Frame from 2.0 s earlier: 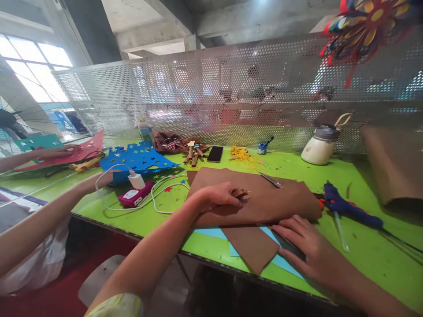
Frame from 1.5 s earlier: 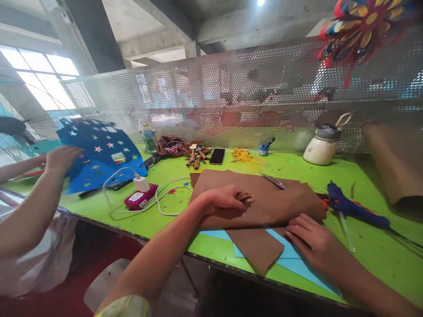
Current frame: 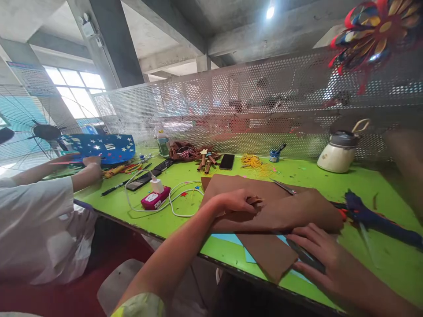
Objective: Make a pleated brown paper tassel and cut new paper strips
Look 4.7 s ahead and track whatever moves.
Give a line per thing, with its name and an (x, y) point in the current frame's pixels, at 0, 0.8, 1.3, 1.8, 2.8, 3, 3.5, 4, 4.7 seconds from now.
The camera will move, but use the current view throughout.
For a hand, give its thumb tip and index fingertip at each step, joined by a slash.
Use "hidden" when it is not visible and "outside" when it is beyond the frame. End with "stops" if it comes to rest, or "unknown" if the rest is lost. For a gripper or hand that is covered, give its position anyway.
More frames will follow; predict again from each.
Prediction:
pleated brown paper bundle with yellow string: (253, 202) (255, 199) (257, 197) (257, 202) (253, 187) (252, 187) (272, 211) (265, 192) (268, 184)
large brown paper sheet: (274, 204) (274, 203) (271, 195) (270, 196) (267, 200) (265, 200) (264, 194) (270, 197) (272, 193)
small brown paper offcut: hidden hidden hidden hidden (341, 256) (353, 286) (354, 253) (327, 252) (347, 285)
left hand: (257, 214)/(252, 211) (263, 213)/(254, 210) (268, 211)/(255, 208) (266, 215)/(261, 213) (267, 197)/(256, 199) (266, 197)/(256, 198) (278, 239)/(277, 214) (263, 203)/(263, 202) (264, 196)/(261, 194)
right hand: (297, 262)/(289, 240) (306, 248)/(306, 256) (304, 235)/(308, 245) (317, 247)/(301, 231) (390, 297)/(363, 293) outside/(362, 314) (384, 265)/(370, 266) outside (285, 224)/(283, 225)

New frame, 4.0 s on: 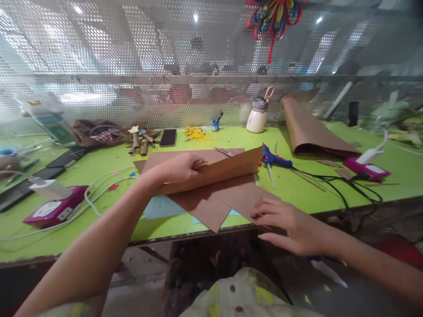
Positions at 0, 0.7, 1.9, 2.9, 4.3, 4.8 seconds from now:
pleated brown paper bundle with yellow string: (200, 164) (200, 155) (200, 156) (194, 191) (181, 178) (185, 172)
large brown paper sheet: (205, 167) (204, 163) (209, 165) (196, 167) (190, 166) (204, 165)
large brown paper sheet: hidden hidden (205, 190) (230, 197) (211, 206) (209, 203)
small brown paper offcut: (243, 197) (257, 212) (262, 219) stops
left hand: (199, 175)/(199, 174) (198, 168)/(196, 167) (197, 167)/(196, 165) (201, 202)/(195, 200) (192, 192)/(188, 194) (208, 161)/(204, 165)
right hand: (264, 236)/(259, 231) (222, 186)/(221, 187) (215, 206)/(210, 204) (232, 228)/(222, 221) (252, 186)/(247, 185) (238, 174)/(234, 166)

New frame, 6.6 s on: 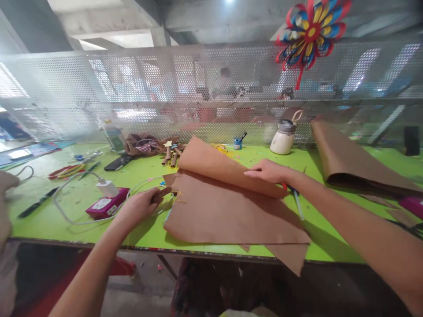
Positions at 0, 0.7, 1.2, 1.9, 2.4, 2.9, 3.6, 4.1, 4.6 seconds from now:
red and yellow scissors: hidden (259, 180) (259, 179) (259, 179) (259, 179) (259, 179) (258, 179) (303, 191) (312, 212)
blue glue gun: (301, 183) (301, 183) (295, 175) (296, 177) (299, 164) (299, 165) (307, 172) stops
large brown paper sheet: (226, 167) (215, 185) (215, 185) (215, 185) (215, 185) (215, 185) (215, 185) (218, 178) (219, 152)
red utility knife: hidden (275, 176) (275, 176) (275, 176) (279, 163) stops
left hand: (163, 198)/(162, 198) (158, 200)/(161, 189) (202, 235)/(203, 228) (215, 248)/(224, 227) unknown
right hand: (245, 175)/(254, 182) (268, 183)/(267, 182) (293, 165)/(290, 164) (301, 187)/(297, 180) (299, 174)/(299, 172) (302, 173)/(300, 171) (267, 187)/(261, 180) (317, 204)/(301, 185) (338, 229)/(309, 206)

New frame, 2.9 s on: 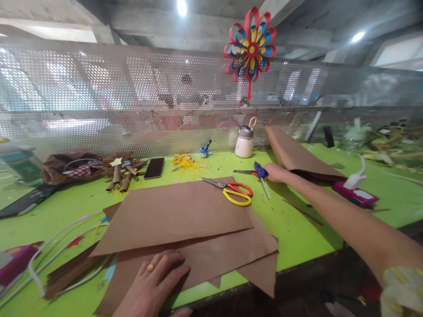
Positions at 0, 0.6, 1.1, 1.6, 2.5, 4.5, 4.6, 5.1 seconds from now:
red and yellow scissors: (229, 189) (228, 190) (269, 197) (279, 216) (286, 208) (286, 214) stops
blue glue gun: (261, 172) (267, 184) stops
large brown paper sheet: (175, 211) (175, 211) (180, 204) (179, 171) (196, 159) stops
large brown paper sheet: (202, 256) (202, 256) (202, 256) (202, 256) (202, 256) (192, 182) (194, 182) (215, 245)
right hand: (266, 176)/(264, 174) (237, 198)/(230, 192) (282, 208)/(266, 192) (301, 228)/(275, 211) (304, 216)/(287, 202) (263, 204)/(256, 193) (260, 197)/(257, 186) (254, 207)/(248, 207)

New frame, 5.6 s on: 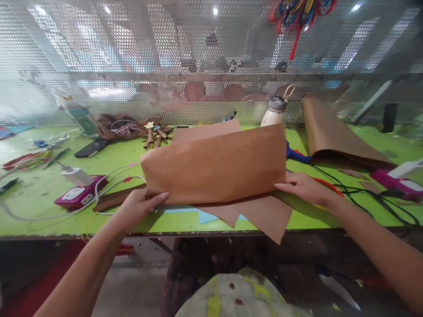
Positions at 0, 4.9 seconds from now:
large brown paper sheet: (217, 167) (214, 179)

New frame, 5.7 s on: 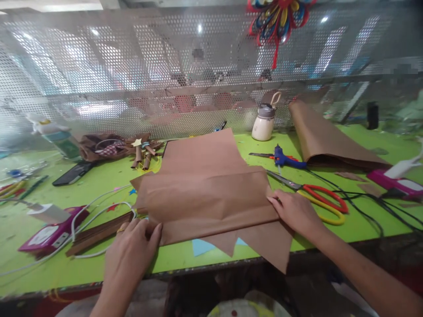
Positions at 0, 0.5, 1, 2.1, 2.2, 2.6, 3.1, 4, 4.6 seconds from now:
large brown paper sheet: (208, 204) (204, 204) (204, 200) (205, 203) (204, 203) (200, 203) (202, 200) (204, 206) (206, 205)
left hand: (160, 226)/(150, 239) (160, 224)/(153, 227) (173, 235)/(187, 226) (246, 253)/(232, 236) (250, 247)/(238, 230) (259, 243)/(250, 220) (255, 238)/(247, 226) (258, 248)/(248, 227) (253, 244)/(245, 235)
right hand: (272, 198)/(276, 203) (270, 196)/(274, 201) (272, 196)/(275, 200) (272, 197)/(274, 200) (272, 197)/(274, 200) (271, 196)/(273, 199) (262, 235)/(252, 222) (290, 241)/(282, 219) (239, 212)/(227, 198)

